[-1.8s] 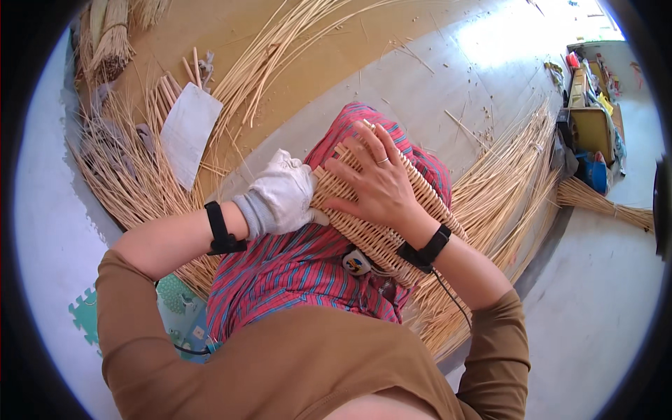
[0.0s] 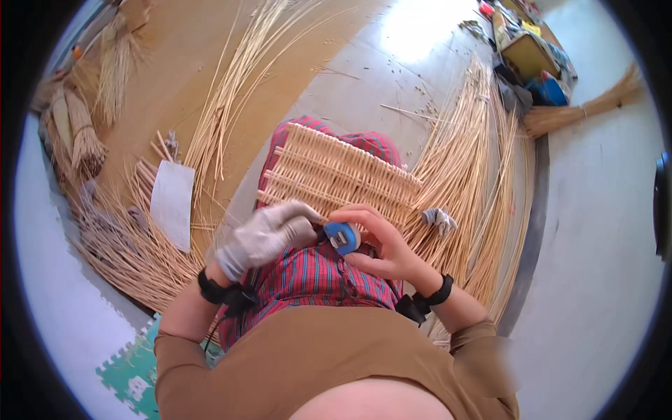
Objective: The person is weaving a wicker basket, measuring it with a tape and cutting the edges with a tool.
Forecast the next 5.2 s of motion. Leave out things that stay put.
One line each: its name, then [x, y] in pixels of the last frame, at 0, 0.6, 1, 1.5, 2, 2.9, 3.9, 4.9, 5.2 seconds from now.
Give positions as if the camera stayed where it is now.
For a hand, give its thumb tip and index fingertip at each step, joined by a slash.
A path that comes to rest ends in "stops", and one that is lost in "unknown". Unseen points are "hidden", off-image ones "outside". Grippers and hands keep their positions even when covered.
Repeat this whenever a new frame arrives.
rectangular woven wicker panel: [338, 181] [338, 181] [338, 181] [329, 191] [327, 186] [335, 187] [366, 205] [359, 211] [360, 209]
small blue and white tape measure: [341, 237] [358, 250] [443, 208] [429, 205] [422, 193] [423, 232] [395, 267] [417, 259] [417, 259]
red-handled cutting pliers: hidden hidden hidden hidden hidden hidden [377, 289] [413, 263] [413, 252]
left hand: [311, 227]/[315, 222] [350, 239]/[355, 228] [280, 132]/[278, 141] [275, 135]/[271, 135] [263, 138]/[261, 139] [263, 207]/[253, 191] [301, 221]/[298, 200] [344, 188]/[329, 181] [345, 185]/[330, 180]
right hand: [348, 261]/[334, 215] [334, 264]/[340, 210] [422, 203]/[426, 203] [417, 200]/[416, 195] [417, 190]/[416, 182] [408, 230]/[411, 226] [398, 256]/[389, 261] [398, 264]/[400, 253] [396, 260]/[406, 242]

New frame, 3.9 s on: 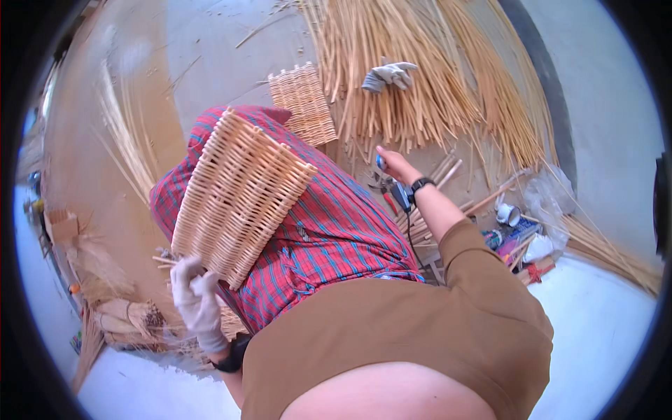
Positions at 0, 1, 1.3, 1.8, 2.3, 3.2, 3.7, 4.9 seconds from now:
rectangular woven wicker panel: [239, 197] [245, 205] [240, 206] [245, 206] [253, 203] [251, 212] [251, 205] [245, 200]
red-handled cutting pliers: [385, 193] [358, 178] [334, 178] [334, 180] [317, 172] [291, 153] [304, 154] [281, 144]
left hand: [212, 273]/[197, 260] [211, 209]/[205, 211] [207, 210]/[203, 213] [211, 209]/[206, 211] [218, 208]/[211, 206] [265, 170]/[253, 136] [240, 151]/[244, 126] [210, 158]/[191, 137]
right hand: [375, 147]/[373, 157] [345, 191]/[344, 172] [329, 200]/[328, 165] [329, 197]/[332, 172] [312, 194]/[306, 168] [285, 175]/[271, 157] [302, 170]/[302, 137] [274, 161]/[282, 145]

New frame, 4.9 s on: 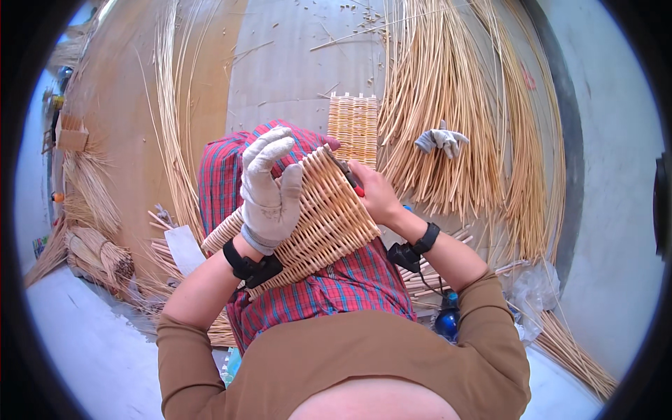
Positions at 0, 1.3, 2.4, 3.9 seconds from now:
rectangular woven wicker panel: [304, 220] [253, 198] [256, 193] [295, 201]
red-handled cutting pliers: [350, 176] [348, 134] [334, 188] [358, 140]
left hand: [290, 168]/[284, 140] [315, 177]/[303, 144] [315, 175]/[306, 144] [364, 239]/[376, 213]
right hand: [335, 189]/[346, 175] [315, 155]/[315, 160] [329, 200]/[347, 188] [340, 164]/[337, 151]

